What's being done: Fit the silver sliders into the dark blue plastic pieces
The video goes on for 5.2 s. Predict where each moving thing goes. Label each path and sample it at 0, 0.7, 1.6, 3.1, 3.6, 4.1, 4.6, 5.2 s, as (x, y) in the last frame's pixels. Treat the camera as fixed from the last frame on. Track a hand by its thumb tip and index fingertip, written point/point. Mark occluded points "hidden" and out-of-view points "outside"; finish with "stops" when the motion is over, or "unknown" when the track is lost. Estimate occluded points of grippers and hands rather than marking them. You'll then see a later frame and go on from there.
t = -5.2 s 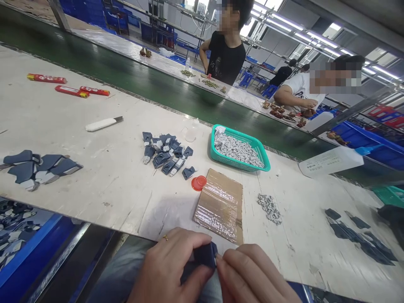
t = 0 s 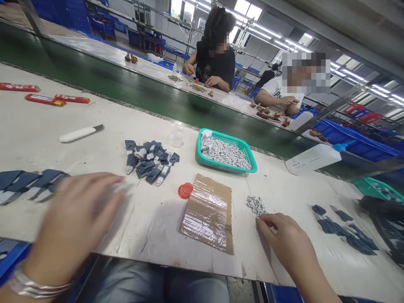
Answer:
dark blue plastic piece: hidden (162, 165) (179, 239) (181, 275) (138, 215) (103, 201) (65, 185) (65, 185)
dark blue plastic piece: hidden hidden (151, 178) (151, 178) (151, 178) (151, 178) (153, 175) (141, 225)
small silver slider: hidden (246, 227) (218, 224) hidden hidden hidden hidden hidden
right hand: (259, 219)/(259, 224) (252, 230)/(249, 235) (224, 226)/(220, 228) unknown

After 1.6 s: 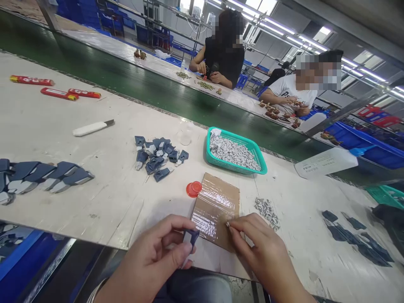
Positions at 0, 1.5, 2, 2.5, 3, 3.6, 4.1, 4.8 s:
dark blue plastic piece: (192, 237) (196, 273) (149, 210) (116, 195) (81, 178) stops
dark blue plastic piece: (162, 174) (162, 174) (162, 174) (162, 174) (163, 171) (154, 221) (155, 226) (157, 228)
left hand: (192, 242)/(193, 227) (197, 273)/(207, 256) (147, 222)/(150, 202) (125, 182)/(128, 168) (163, 175)/(163, 168) (151, 204)/(160, 200) (162, 215)/(163, 208) (166, 222)/(165, 212)

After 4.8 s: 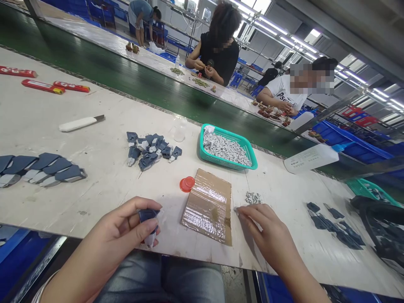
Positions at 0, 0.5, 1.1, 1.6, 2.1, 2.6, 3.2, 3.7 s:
dark blue plastic piece: (149, 222) (149, 223) (157, 228) (167, 239) (165, 243) (174, 235) (190, 251) (185, 257)
small silver slider: hidden hidden (239, 212) (240, 217) (230, 218) (215, 214) (205, 252) (197, 258)
left hand: (158, 216)/(158, 207) (159, 217)/(159, 209) (170, 233)/(164, 211) (175, 246)/(174, 223) (177, 248)/(179, 238) (178, 245)/(181, 223) (191, 267)/(200, 236) (185, 259)/(195, 242)
right hand: (246, 214)/(239, 211) (243, 212)/(241, 214) (245, 216)/(240, 216) (243, 220)/(242, 219) (235, 219)/(233, 220) (220, 217)/(214, 218) (216, 255)/(207, 255) (213, 267)/(198, 269)

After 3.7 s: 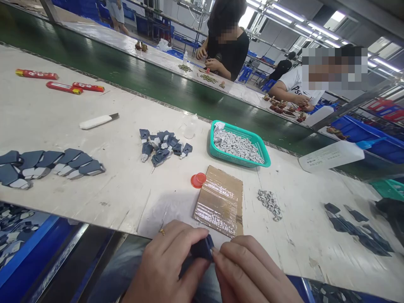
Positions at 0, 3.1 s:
dark blue plastic piece: (203, 248) (116, 171)
left hand: (199, 251)/(210, 235) (202, 247)/(194, 226)
right hand: (229, 260)/(213, 261) (272, 232)/(269, 224)

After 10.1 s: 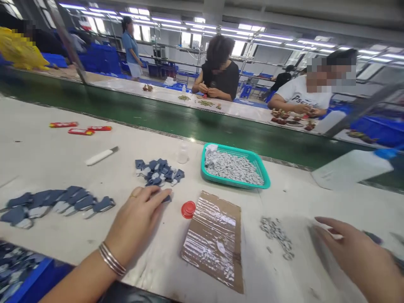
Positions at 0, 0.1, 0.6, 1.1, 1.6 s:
dark blue plastic piece: (166, 199) (167, 198) (167, 244) (167, 277) (170, 298)
left hand: (162, 203)/(170, 193) (167, 202)/(173, 193) (166, 254)/(167, 236) (165, 284)/(171, 266) (168, 302)/(178, 288)
right hand: (313, 223)/(316, 226) (308, 229)/(310, 231) (276, 247)/(272, 250) (269, 250)/(267, 254) (269, 268)/(266, 260)

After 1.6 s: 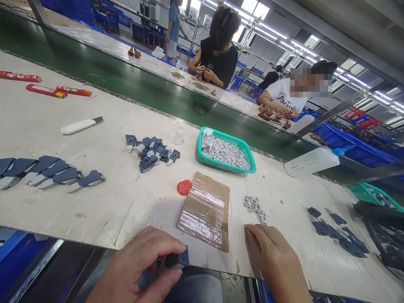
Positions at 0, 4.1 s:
left hand: (174, 262)/(185, 250) (149, 195)/(148, 195)
right hand: (251, 232)/(248, 227) (262, 235)/(261, 235)

